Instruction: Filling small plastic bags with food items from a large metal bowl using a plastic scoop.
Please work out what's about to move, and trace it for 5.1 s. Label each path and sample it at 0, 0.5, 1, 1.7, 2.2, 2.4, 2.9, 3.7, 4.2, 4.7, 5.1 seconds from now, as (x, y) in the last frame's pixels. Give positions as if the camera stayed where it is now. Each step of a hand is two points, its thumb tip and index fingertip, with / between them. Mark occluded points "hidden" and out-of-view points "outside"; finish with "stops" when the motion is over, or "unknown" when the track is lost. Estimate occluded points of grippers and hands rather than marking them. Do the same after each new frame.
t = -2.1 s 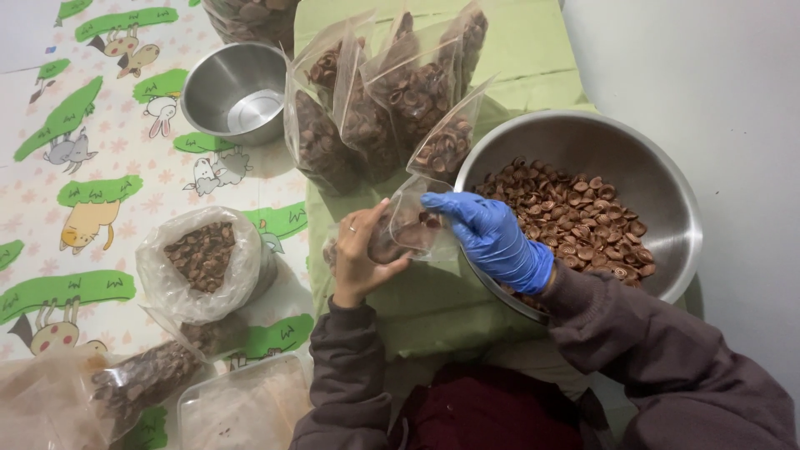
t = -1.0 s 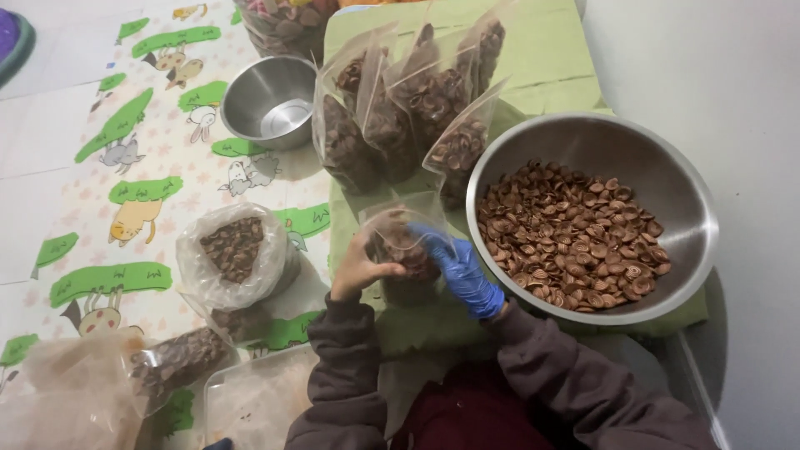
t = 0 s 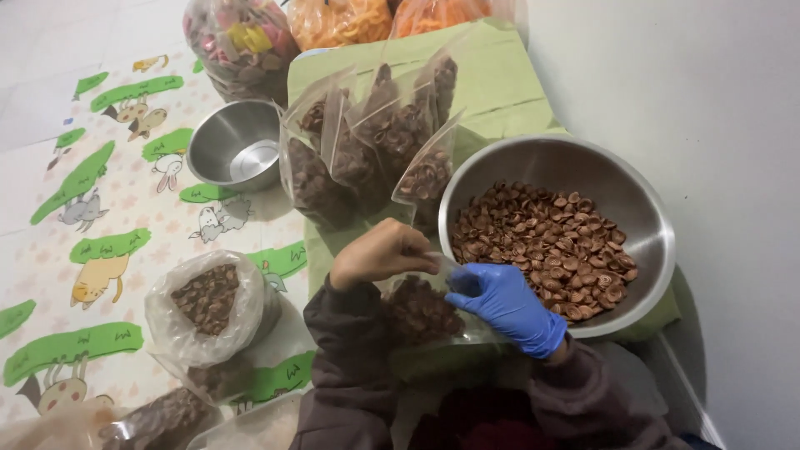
clear zip bag filled with brown snacks: (425, 305) (420, 303) (426, 309) (423, 306) (419, 311) (418, 312) (421, 316) (400, 302) stops
left hand: (442, 270)/(428, 268) (429, 260)/(428, 259) (441, 270)/(436, 265) (435, 264)/(431, 261) (431, 284)/(429, 281) (433, 286)/(435, 286) (432, 289)/(441, 289) (390, 270)/(391, 270) stops
right hand: (442, 300)/(447, 286) (443, 291)/(445, 286) (445, 283)/(446, 279) (439, 278)/(445, 275) (435, 297)/(445, 296) (434, 297)/(446, 299) (437, 298)/(456, 299) (450, 315)/(471, 313) (444, 319)/(469, 320) stops

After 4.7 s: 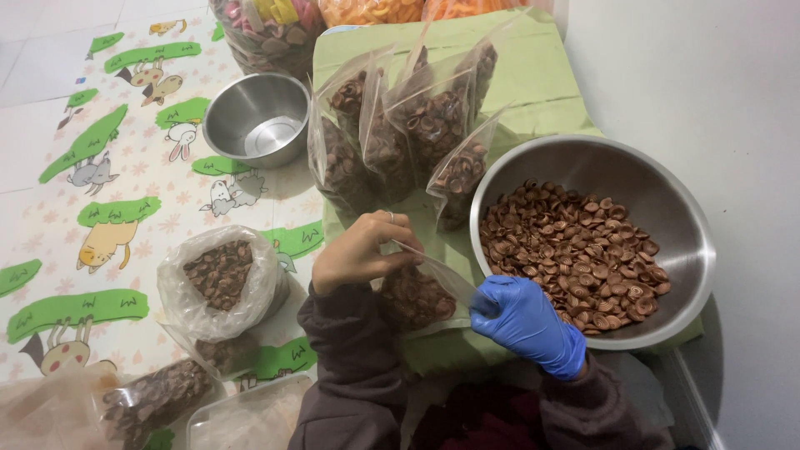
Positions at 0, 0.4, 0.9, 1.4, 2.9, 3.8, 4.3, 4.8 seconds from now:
clear zip bag filled with brown snacks: (421, 292) (420, 293) (419, 292) (422, 292) (431, 302) (442, 313) stops
left hand: (418, 259)/(422, 260) (416, 258)/(421, 261) (416, 257)/(420, 258) (420, 261)/(423, 261) (434, 271)/(439, 271) (451, 282)/(454, 284) (446, 286)/(452, 290) (442, 288)/(449, 291)
right hand: (465, 314)/(489, 317) (463, 315)/(484, 318) (458, 313)/(486, 319) (467, 304)/(482, 306) (483, 322)/(492, 324) (481, 333)/(500, 331) (477, 335)/(495, 335) (477, 331)/(491, 335)

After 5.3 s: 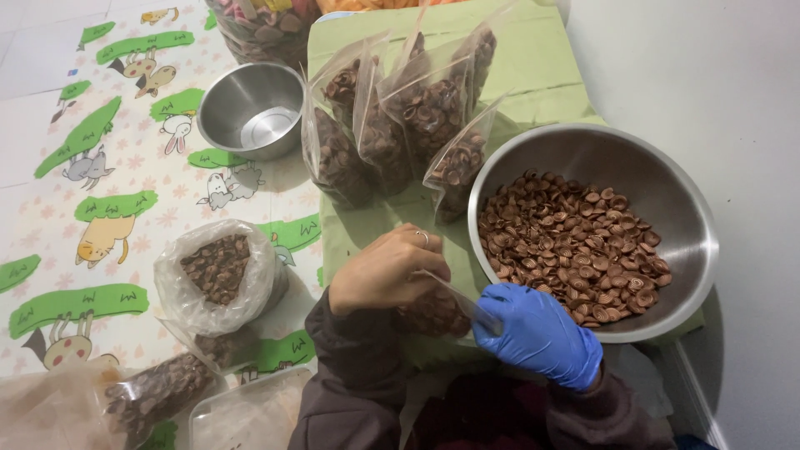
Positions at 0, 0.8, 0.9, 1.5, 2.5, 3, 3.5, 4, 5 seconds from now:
right hand: (476, 319)/(491, 323) (472, 323)/(490, 331) (472, 322)/(491, 330) (469, 320)/(487, 331) (464, 291)/(472, 287) (461, 288)/(470, 288) (463, 289)/(466, 291) (456, 289)/(460, 286) (456, 288)/(462, 286)

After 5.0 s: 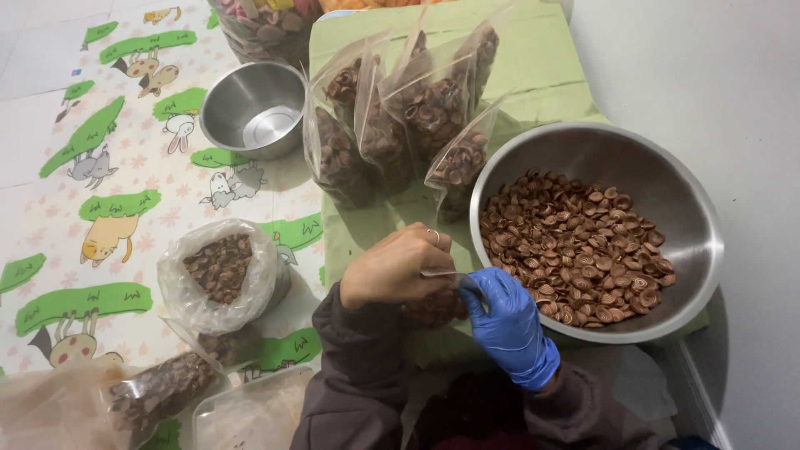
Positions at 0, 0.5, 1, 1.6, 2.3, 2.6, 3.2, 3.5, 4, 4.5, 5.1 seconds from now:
clear zip bag filled with brown snacks: (435, 304) (435, 306) (434, 308) (434, 309) (434, 309) (434, 311) (439, 307) (433, 305) (424, 296) (417, 292) (419, 292)
left hand: (458, 281)/(436, 282) (455, 277)/(433, 280) (457, 279)/(433, 283) (455, 286)/(435, 284) (458, 284)/(436, 284) (456, 282)/(439, 285) (457, 273)/(446, 285) (457, 286)/(444, 285) (421, 271)/(426, 269) (409, 261)/(409, 258) (411, 263)/(416, 263)

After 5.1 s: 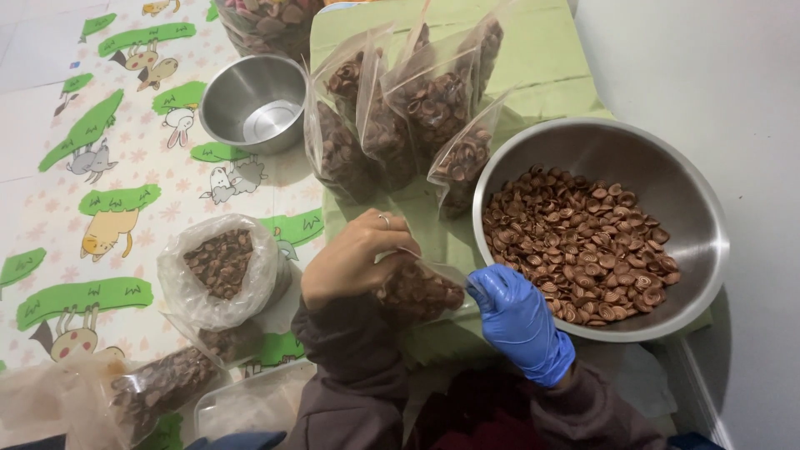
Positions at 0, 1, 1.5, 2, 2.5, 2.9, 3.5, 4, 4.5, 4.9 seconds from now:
clear zip bag filled with brown snacks: (420, 288) (409, 292) (397, 269) (385, 208) (362, 195) stops
empty clear zip bag: hidden hidden hidden hidden hidden hidden (248, 432) (364, 297) (428, 240) (442, 290)
left hand: (412, 259)/(417, 258) (393, 267)/(399, 261) (377, 241)/(385, 234) (343, 192)/(346, 178) (352, 301)/(358, 293) (271, 399)/(255, 400) (262, 428)/(268, 419) (419, 337)/(402, 269) (469, 266)/(501, 206) (481, 258)/(516, 206)
right hand: (473, 283)/(476, 290) (467, 307)/(488, 316) (461, 304)/(474, 280) (472, 290)/(472, 272) (502, 271)/(498, 260) (487, 272)/(485, 265) (476, 280)/(472, 275) (420, 326)/(401, 293) (466, 269)/(468, 252) (474, 268)/(482, 243)

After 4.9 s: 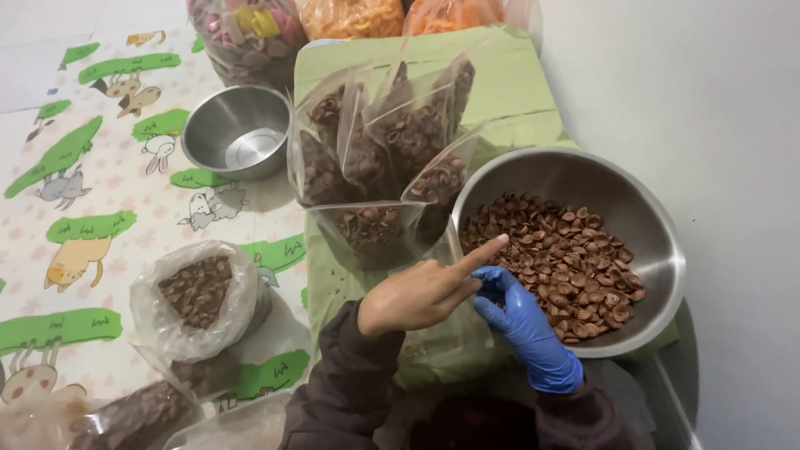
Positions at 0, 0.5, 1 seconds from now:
empty clear zip bag: (435, 319) (433, 308) (412, 274)
left hand: (473, 287)/(504, 237) (470, 294)/(505, 245) (451, 292)/(478, 223)
right hand: (464, 296)/(471, 271) (477, 295)/(477, 300) (483, 298)/(485, 301)

